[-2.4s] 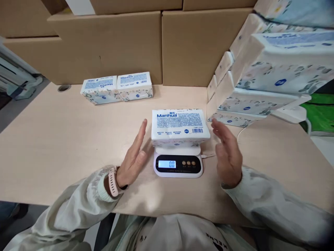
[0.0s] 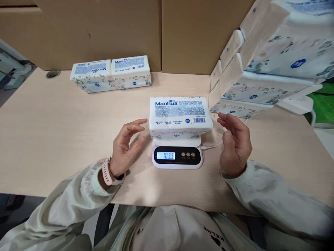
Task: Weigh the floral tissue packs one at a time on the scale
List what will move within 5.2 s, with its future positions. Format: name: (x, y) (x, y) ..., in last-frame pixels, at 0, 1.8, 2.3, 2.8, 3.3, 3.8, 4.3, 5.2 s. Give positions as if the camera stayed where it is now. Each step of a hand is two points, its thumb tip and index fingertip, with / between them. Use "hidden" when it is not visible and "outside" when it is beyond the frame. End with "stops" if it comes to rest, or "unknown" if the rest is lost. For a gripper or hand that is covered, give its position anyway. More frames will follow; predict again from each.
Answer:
floral Manhua tissue pack: (180, 117) (83, 52) stops
floral Manhua tissue pack: (292, 40) (292, 40) (292, 40) (253, 64) (183, 117) stops
left hand: (146, 138)/(144, 130) (54, 34)/(68, 39) outside unknown
right hand: (223, 134)/(229, 116) (100, 64)/(90, 47) outside (310, 92)/outside (208, 134)/(215, 105) (228, 129)/(225, 107) (228, 135)/(226, 110) (225, 133)/(225, 110)

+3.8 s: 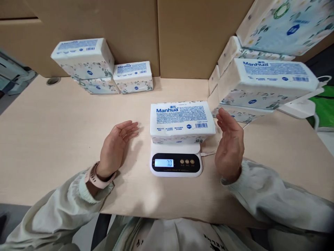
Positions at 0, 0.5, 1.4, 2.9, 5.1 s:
floral Manhua tissue pack: (182, 122) (182, 122) (182, 122) (182, 122) (129, 53)
left hand: (120, 126)/(131, 123) (121, 127)/(132, 124) (121, 127)/(134, 126) (121, 126)/(134, 126) (130, 65)/(109, 34)
right hand: (228, 137)/(224, 113) (228, 143)/(225, 117) (225, 141)/(224, 116) (225, 140)/(221, 116) unknown

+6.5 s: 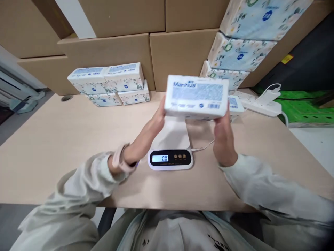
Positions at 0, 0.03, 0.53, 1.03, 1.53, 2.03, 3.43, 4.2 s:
floral Manhua tissue pack: (196, 97) (190, 101) (166, 123) stops
left hand: (168, 113)/(182, 95) (161, 122)/(173, 100) (136, 151)/(142, 126) (125, 134)/(135, 124) (125, 130)/(129, 127) (127, 130)/(131, 127) (123, 132)/(133, 131) (124, 132)/(134, 133)
right hand: (217, 125)/(224, 94) (210, 130)/(219, 99) (186, 144)/(191, 116) (225, 133)/(225, 112) (224, 133)/(245, 112) (223, 133)/(241, 114) (231, 127)/(236, 115) (221, 130)/(218, 126)

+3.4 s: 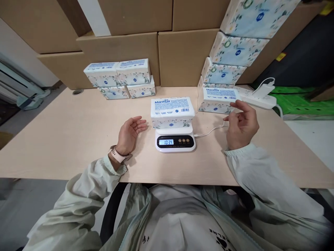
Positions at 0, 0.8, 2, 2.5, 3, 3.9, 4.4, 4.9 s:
floral Manhua tissue pack: (172, 112) (172, 112) (130, 49) (127, 54) stops
floral Manhua tissue pack: (218, 99) (218, 99) (218, 99) (218, 99) (219, 98) (177, 104) (176, 109) (177, 113)
left hand: (134, 117)/(141, 118) (134, 117)/(143, 119) (133, 64)/(116, 36) (152, 62)/(150, 57) (209, 83)/(215, 85) (151, 113)/(155, 103) (154, 114)/(157, 108) (136, 114)/(138, 112)
right hand: (229, 112)/(234, 102) (220, 115)/(218, 112) (145, 62)/(145, 49) (190, 80)/(188, 70) (245, 93)/(232, 96) (197, 124)/(197, 103) (197, 123)/(195, 106) (231, 105)/(224, 105)

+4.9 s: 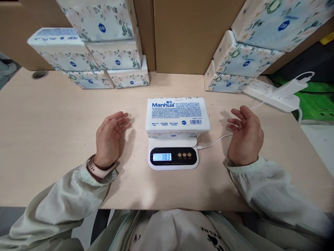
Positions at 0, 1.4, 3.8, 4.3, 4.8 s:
floral Manhua tissue pack: (177, 117) (177, 117) hidden (18, 5) (18, 5)
right hand: (252, 113)/(240, 108) (251, 126)/(254, 107) (287, 85)/(304, 60) outside unknown

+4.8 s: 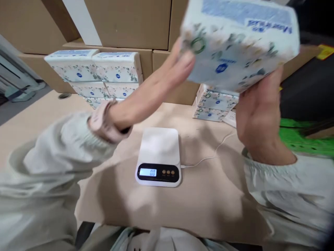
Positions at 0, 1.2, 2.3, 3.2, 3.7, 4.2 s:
floral Manhua tissue pack: (239, 43) (161, 141) stops
left hand: (182, 68)/(207, 57) (115, 138)/(127, 129) (107, 134)/(125, 132) (104, 134)/(124, 133) stops
right hand: (264, 71)/(248, 45) (210, 166)/(216, 145) (220, 167)/(221, 148) (226, 171)/(230, 148) (225, 171)/(229, 148) (229, 170)/(232, 148)

